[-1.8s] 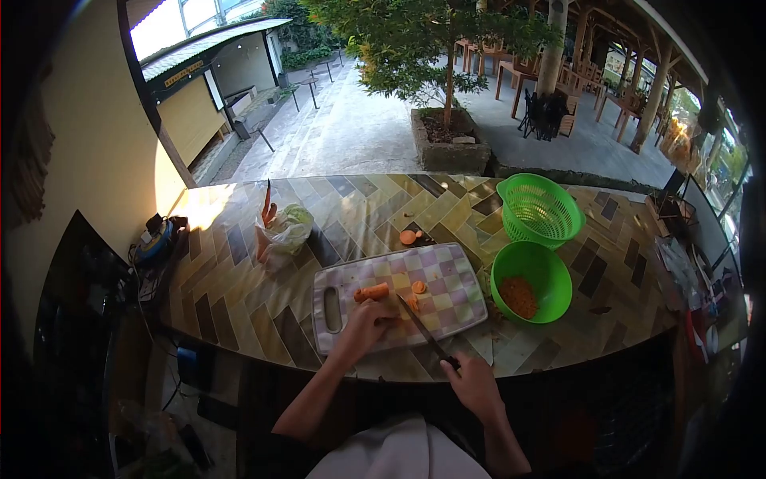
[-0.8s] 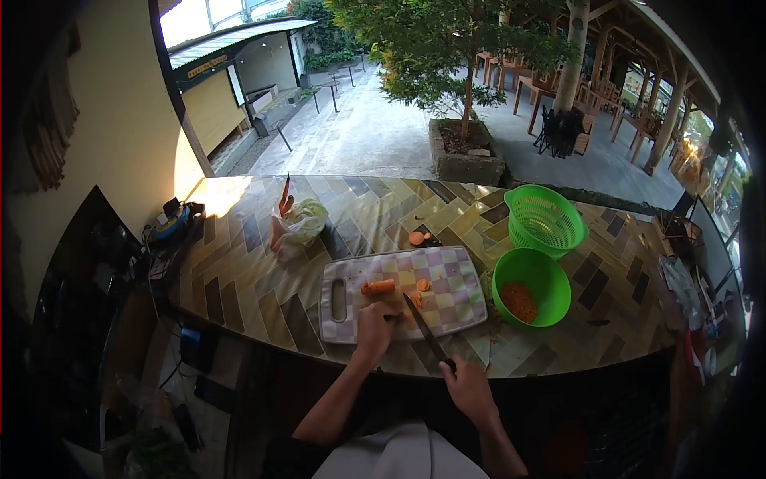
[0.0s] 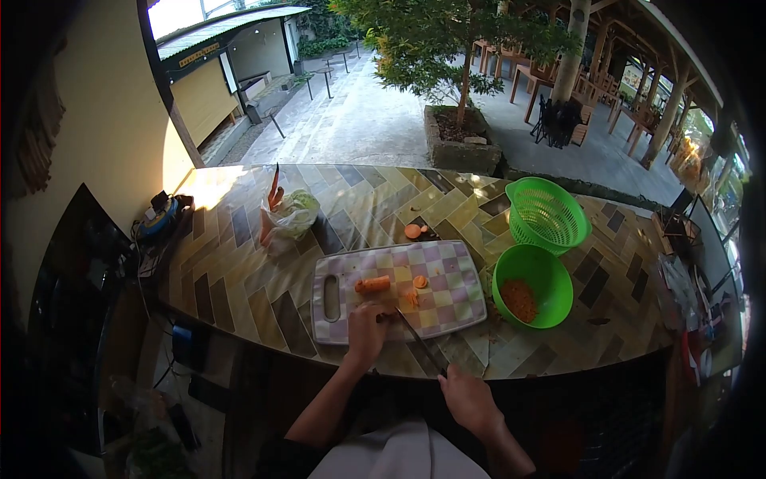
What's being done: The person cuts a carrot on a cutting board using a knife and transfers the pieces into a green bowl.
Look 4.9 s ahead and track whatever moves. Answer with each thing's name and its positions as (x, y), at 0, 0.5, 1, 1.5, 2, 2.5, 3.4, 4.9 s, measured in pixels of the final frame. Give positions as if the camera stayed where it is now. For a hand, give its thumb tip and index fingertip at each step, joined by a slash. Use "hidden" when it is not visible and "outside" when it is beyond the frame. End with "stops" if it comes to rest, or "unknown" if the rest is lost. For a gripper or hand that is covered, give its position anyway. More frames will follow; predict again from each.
kitchen knife with black handle: (425, 347) (422, 346) (424, 342) (419, 349) (421, 345) (414, 346) (438, 349) (466, 338)
left hand: (390, 319)/(393, 312) (391, 316)/(391, 310) (389, 324)/(393, 315) (388, 322)/(391, 316) (385, 318)/(389, 312) (380, 321)/(386, 313) (405, 310)/(400, 301) (408, 299)/(411, 296)
right hand: (437, 377)/(451, 381) (437, 379)/(452, 382) (437, 374)/(450, 378) (435, 382)/(448, 385) (438, 378)/(451, 382) (428, 381)/(443, 382) (454, 381)/(467, 370) (479, 373)/(491, 372)

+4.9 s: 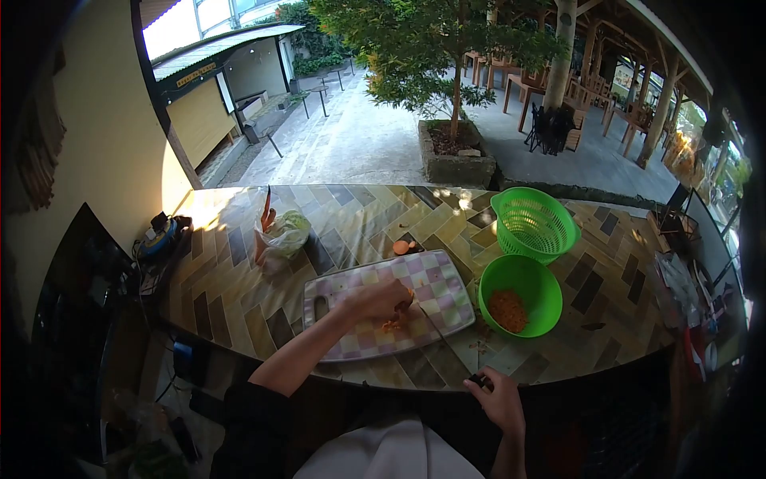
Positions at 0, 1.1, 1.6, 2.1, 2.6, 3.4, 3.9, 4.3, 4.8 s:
kitchen knife with black handle: (452, 350) (431, 353) (404, 362) (401, 361) (397, 364) (393, 365) (388, 357) stops
round carrot slice: (409, 296) (367, 323) (366, 330) (364, 333) stops
left hand: (395, 313)/(399, 310) (365, 336)/(367, 325) (364, 338)/(370, 327) (363, 339)/(367, 327) (356, 339)/(360, 326) (362, 337)/(361, 331) (358, 338)/(361, 332) stops
right hand: (465, 383)/(479, 382) (448, 387)/(460, 383) (421, 391)/(432, 393) (417, 390)/(428, 390) (415, 395)/(426, 393) (411, 395)/(424, 397) (406, 388)/(420, 386) stops

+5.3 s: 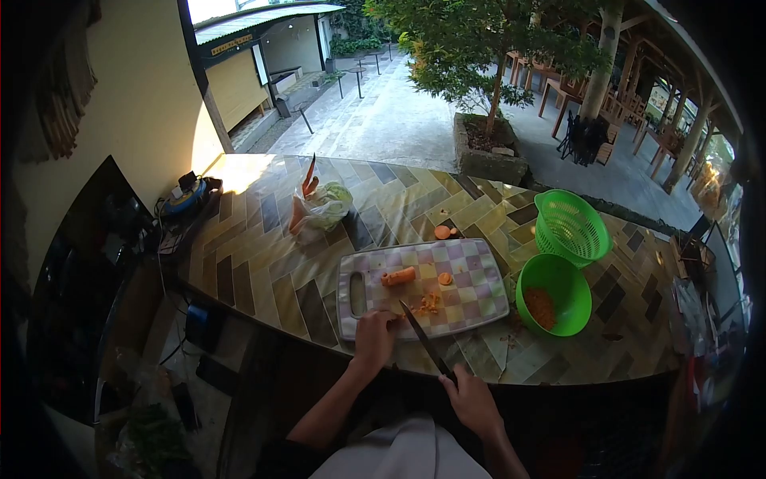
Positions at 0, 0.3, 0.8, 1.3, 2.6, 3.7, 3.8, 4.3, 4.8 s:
kitchen knife with black handle: (427, 344) (423, 347) (435, 339) (468, 332) (449, 336) (435, 345) stops
round carrot slice: hidden hidden hidden (437, 277) (400, 319) stops
left hand: (396, 323)/(397, 318) (392, 320)/(394, 312) (397, 317)/(399, 309) (428, 296)/(437, 290) (409, 322)/(408, 314) (401, 314)/(405, 309) (401, 316)/(405, 310) (400, 320)/(404, 312) (396, 320)/(399, 314)
right hand: (441, 378)/(455, 382) (436, 382)/(451, 382) (450, 373)/(463, 377) (473, 369)/(482, 379) (461, 366)/(470, 371) (450, 376)/(461, 379) stops

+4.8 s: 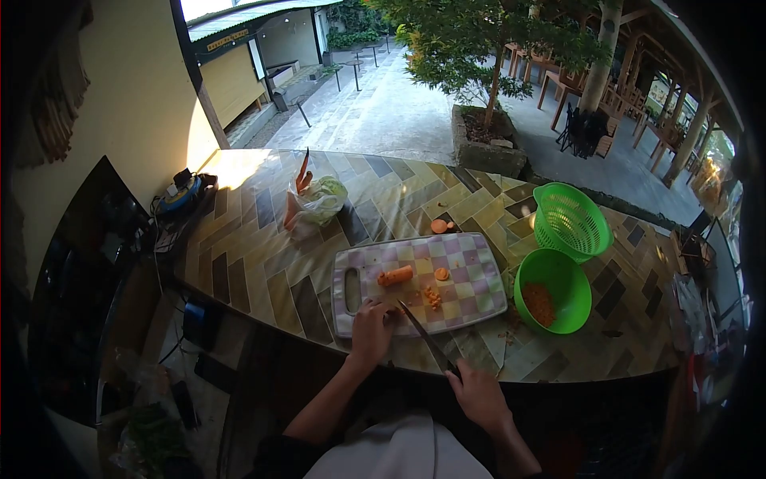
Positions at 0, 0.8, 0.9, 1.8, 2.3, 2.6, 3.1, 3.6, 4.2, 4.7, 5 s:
kitchen knife with black handle: (431, 342) (425, 344) (423, 343) (465, 341) (465, 340) (472, 335) (468, 335) (479, 334) (451, 337) (441, 333) (449, 336)
round carrot slice: (442, 274) (442, 274) (442, 274) (442, 274) (442, 274) (442, 274) (442, 274) (442, 271) (399, 302) (399, 308) (409, 300)
left hand: (391, 317)/(395, 311) (391, 322)/(394, 315) (391, 323)/(395, 314) (416, 297)/(416, 292) (432, 294)/(433, 283) (426, 300)/(424, 291) (420, 309)/(424, 303) (437, 273)/(442, 271) (402, 296)/(402, 291) (401, 308)/(404, 301) (410, 299)/(412, 293)
right hand: (448, 375)/(460, 374) (442, 379)/(457, 377) (440, 380)/(454, 378) (479, 375)/(493, 367) (480, 372)/(494, 364) (484, 372)/(499, 365) (479, 370)/(494, 366) (485, 366)/(496, 365) (467, 370)/(477, 368) (457, 364)/(468, 363) (462, 369)/(473, 369)

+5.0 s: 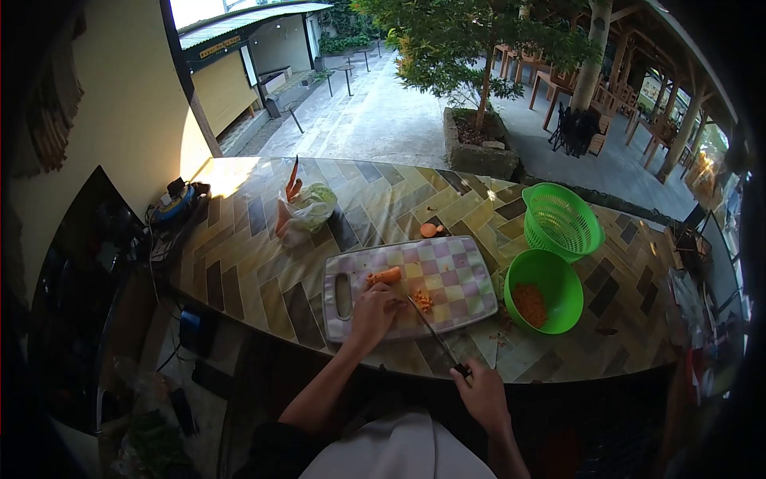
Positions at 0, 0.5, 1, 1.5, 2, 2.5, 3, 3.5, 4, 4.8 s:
left hand: (399, 303)/(402, 297) (400, 314)/(400, 308) (402, 315)/(399, 312) (399, 317)/(398, 313) (399, 315)/(398, 309) (399, 316)/(396, 311) (406, 306)/(403, 299) stops
right hand: (453, 372)/(465, 371) (448, 378)/(458, 380) (445, 374)/(453, 377) (438, 371)/(451, 374) (440, 377)/(453, 382) (446, 366)/(458, 370) (454, 367)/(465, 377) (452, 366)/(463, 376) (458, 373)/(463, 381) (464, 376)/(473, 378)

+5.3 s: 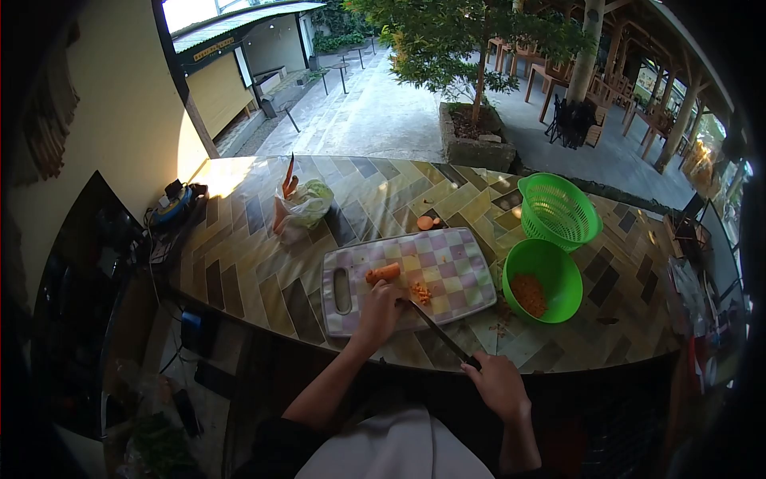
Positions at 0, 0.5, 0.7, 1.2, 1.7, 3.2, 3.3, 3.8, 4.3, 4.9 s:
kitchen knife with black handle: (446, 338) (457, 322) (458, 334) (444, 326) (427, 329) (415, 325) (412, 327) (415, 328) (413, 327) (405, 326)
round carrot slice: (400, 301) (403, 295) (399, 297) (389, 309) (395, 306) (390, 308) (388, 310) stops
left hand: (402, 306)/(407, 298) (404, 298)/(404, 297) (400, 293)/(399, 286) (391, 318)/(388, 301) (400, 308)/(396, 297) (387, 312)/(390, 304) stops
right hand: (463, 367)/(475, 364) (474, 359)/(485, 361) (474, 362)/(486, 362) (461, 355)/(472, 355) (444, 363)/(455, 367) (430, 357)/(443, 359) (430, 361)/(443, 363) (434, 360)/(447, 358) (429, 359)/(443, 360) (421, 357)/(434, 355)

